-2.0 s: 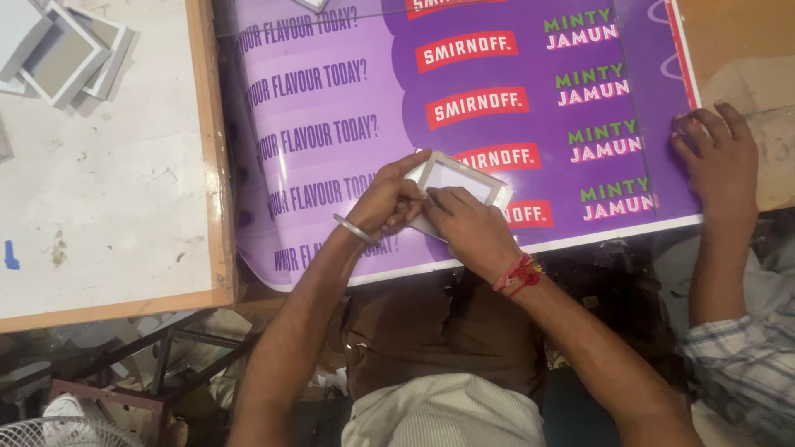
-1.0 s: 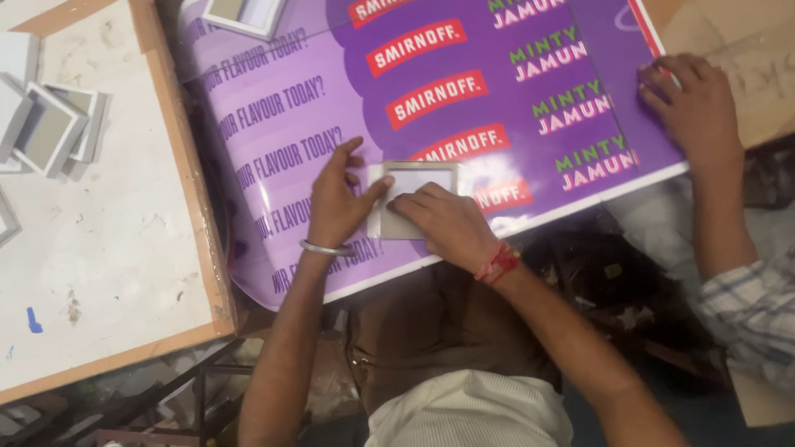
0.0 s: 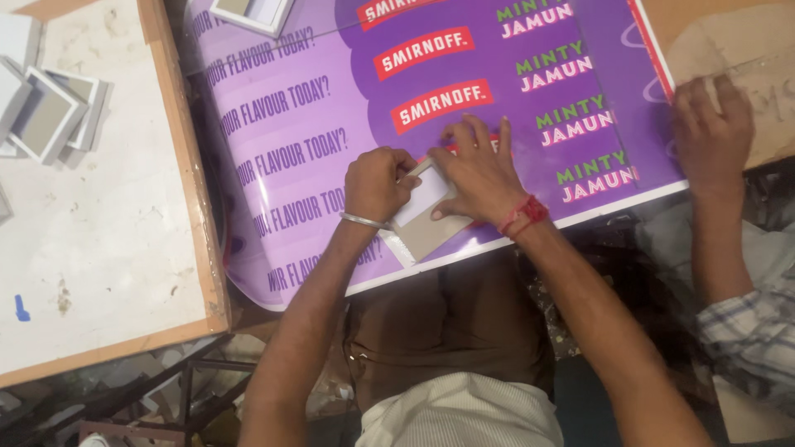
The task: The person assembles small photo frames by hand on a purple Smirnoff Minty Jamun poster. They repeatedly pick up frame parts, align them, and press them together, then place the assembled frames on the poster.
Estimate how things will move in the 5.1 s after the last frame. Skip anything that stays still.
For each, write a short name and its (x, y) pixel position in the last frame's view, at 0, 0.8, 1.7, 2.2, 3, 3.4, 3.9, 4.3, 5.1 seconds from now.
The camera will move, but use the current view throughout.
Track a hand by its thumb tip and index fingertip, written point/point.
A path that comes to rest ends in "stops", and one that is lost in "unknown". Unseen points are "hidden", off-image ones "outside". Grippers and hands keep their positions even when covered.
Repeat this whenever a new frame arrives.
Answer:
small cardboard frame with white edges: (426, 209) (442, 199) (448, 203) (447, 204) (451, 186) (456, 185) (423, 236) (462, 167) (434, 175)
left hand: (418, 181)/(413, 170) (420, 179)/(421, 162) (421, 183)/(423, 167) (421, 182)/(422, 168) (449, 163)/(459, 141) (447, 172)/(448, 163) (413, 250)/(414, 241) (413, 187)/(413, 159) (416, 173)/(389, 124)
right hand: (438, 220)/(434, 155) (459, 204)/(480, 167) (480, 209)/(503, 203) (473, 203)/(492, 198) (443, 222)/(431, 207) (433, 247)/(425, 212) (421, 299)/(419, 253) (429, 218)/(419, 200) (433, 182)/(426, 160)

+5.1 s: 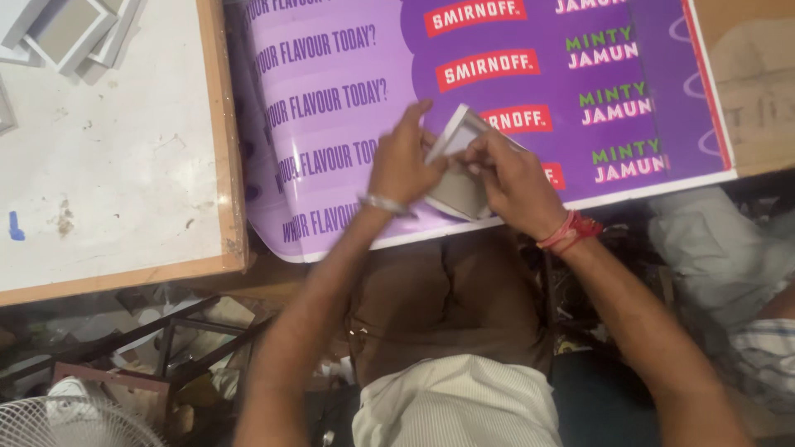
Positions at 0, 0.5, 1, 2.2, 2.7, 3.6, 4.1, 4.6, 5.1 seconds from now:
small cardboard frame with white edges: (470, 164) (445, 142) (463, 187) (463, 104) (441, 188) (460, 196) (461, 200) (461, 188) (458, 186)
left hand: (448, 160)/(429, 104) (448, 130)/(442, 102) (463, 173)/(465, 157) (431, 174)/(397, 117) (364, 185)/(355, 141) (386, 168)/(378, 116) (418, 185)/(391, 134) (429, 219)/(384, 170) (481, 229)/(441, 164)
right hand: (470, 170)/(469, 147) (468, 191)/(444, 180) (454, 242)/(446, 221) (459, 159)/(459, 115) (441, 236)/(443, 178) (454, 246)/(440, 209) (456, 245)/(442, 209) (466, 240)/(468, 188) (456, 237)/(487, 166)

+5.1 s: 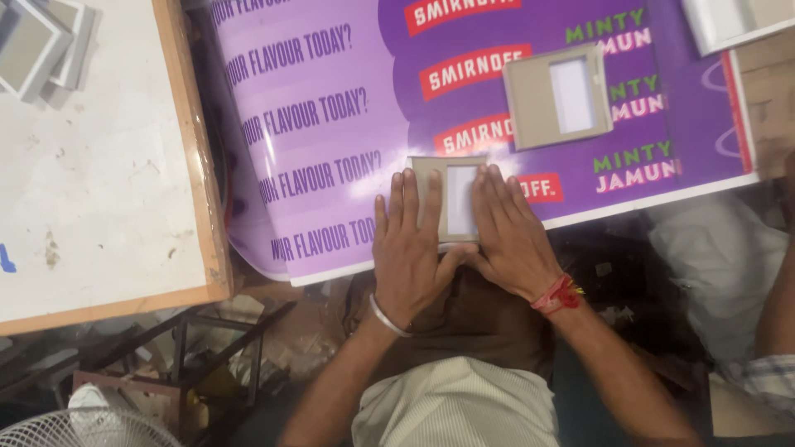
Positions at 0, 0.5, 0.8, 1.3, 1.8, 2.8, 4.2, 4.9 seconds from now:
small cardboard frame with white edges: (448, 199) (465, 212) (479, 225) (456, 212) (456, 210) (443, 228) (436, 234) (433, 227)
left hand: (474, 244)/(428, 177) (444, 212)/(421, 170) (432, 204)/(415, 162) (428, 228)/(409, 202) (445, 237)/(426, 203) (450, 236)/(419, 177) (456, 252)/(420, 194) (478, 285)/(432, 205)
right hand: (451, 250)/(479, 174) (469, 235)/(477, 182) (507, 212)/(528, 156) (442, 243)/(473, 155) (443, 234)/(475, 155) (445, 248)/(458, 187) (461, 243)/(455, 199) (460, 235)/(453, 210)

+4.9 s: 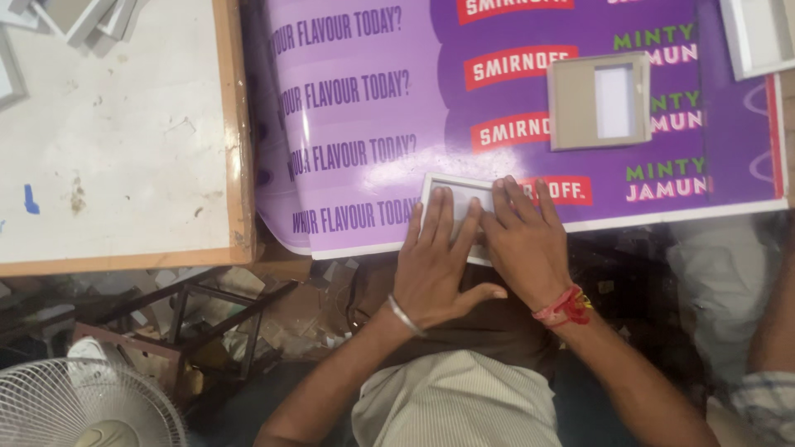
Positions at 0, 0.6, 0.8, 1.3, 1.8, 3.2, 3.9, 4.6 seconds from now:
small cardboard frame with white edges: (460, 220) (463, 225) (454, 216) (458, 146) (461, 168) (453, 201) hidden hidden
small cardboard frame with white edges: (599, 101) (599, 101) (599, 101) (599, 101) (599, 101) (599, 101) (599, 101) (523, 226)
left hand: (500, 284)/(462, 198) (428, 239)/(419, 174) (425, 274)/(402, 224) (396, 197)/(374, 165) (430, 170)/(428, 116) (463, 245)/(440, 152) (502, 248)/(493, 145) (496, 204)/(493, 151)
right hand: (485, 231)/(482, 205) (473, 240)/(480, 208) (468, 242)/(478, 207) (479, 223)/(499, 189) (454, 241)/(444, 191) (461, 238)/(480, 180) (632, 141)/(699, 121) (515, 186)/(512, 181)

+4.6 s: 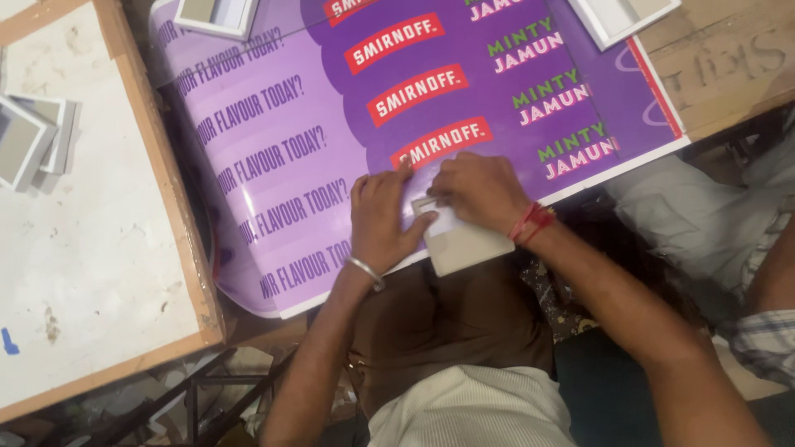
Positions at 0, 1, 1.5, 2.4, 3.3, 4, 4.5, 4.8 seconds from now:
small cardboard frame with white edges: (462, 228) (440, 248) (443, 258) (483, 254) (425, 173) (438, 182) (431, 207) (434, 196)
left hand: (432, 217)/(412, 172) (473, 282)/(405, 210) (469, 289)/(402, 231) (451, 300)/(431, 276) (403, 277)/(395, 268) (468, 210)/(401, 155) (482, 236)/(413, 176) (461, 243)/(425, 170)
right hand: (446, 196)/(441, 192) (435, 246)/(437, 203) (439, 246)/(438, 209) (459, 206)/(436, 188) (465, 192)/(471, 192) (448, 173)/(399, 150) (456, 244)/(421, 171) (442, 240)/(430, 166)

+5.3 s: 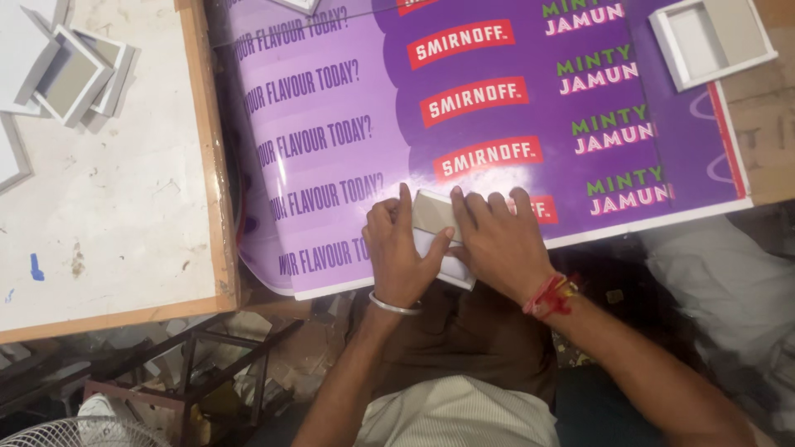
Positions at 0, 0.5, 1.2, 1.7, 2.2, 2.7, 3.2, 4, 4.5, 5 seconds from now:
small cardboard frame with white edges: (443, 238) (443, 236) (441, 237) (434, 237) (423, 235) (443, 272) (444, 245) (449, 235) (449, 238) (454, 243)
left hand: (448, 232)/(400, 184) (438, 219)/(419, 186) (419, 185)/(408, 183) (425, 197)/(413, 193) (402, 286)/(390, 269) (390, 297)/(376, 291) (389, 242)/(358, 214) (416, 223)/(405, 215) (411, 249)/(405, 258) (415, 236)/(413, 241)
right hand: (453, 250)/(459, 187) (448, 243)/(458, 187) (445, 243)/(461, 188) (442, 239)/(459, 185) (426, 252)/(438, 183) (455, 263)/(465, 224) (465, 235)/(491, 233) (470, 226)/(446, 192) (475, 229)/(443, 196) (481, 226)/(443, 198)

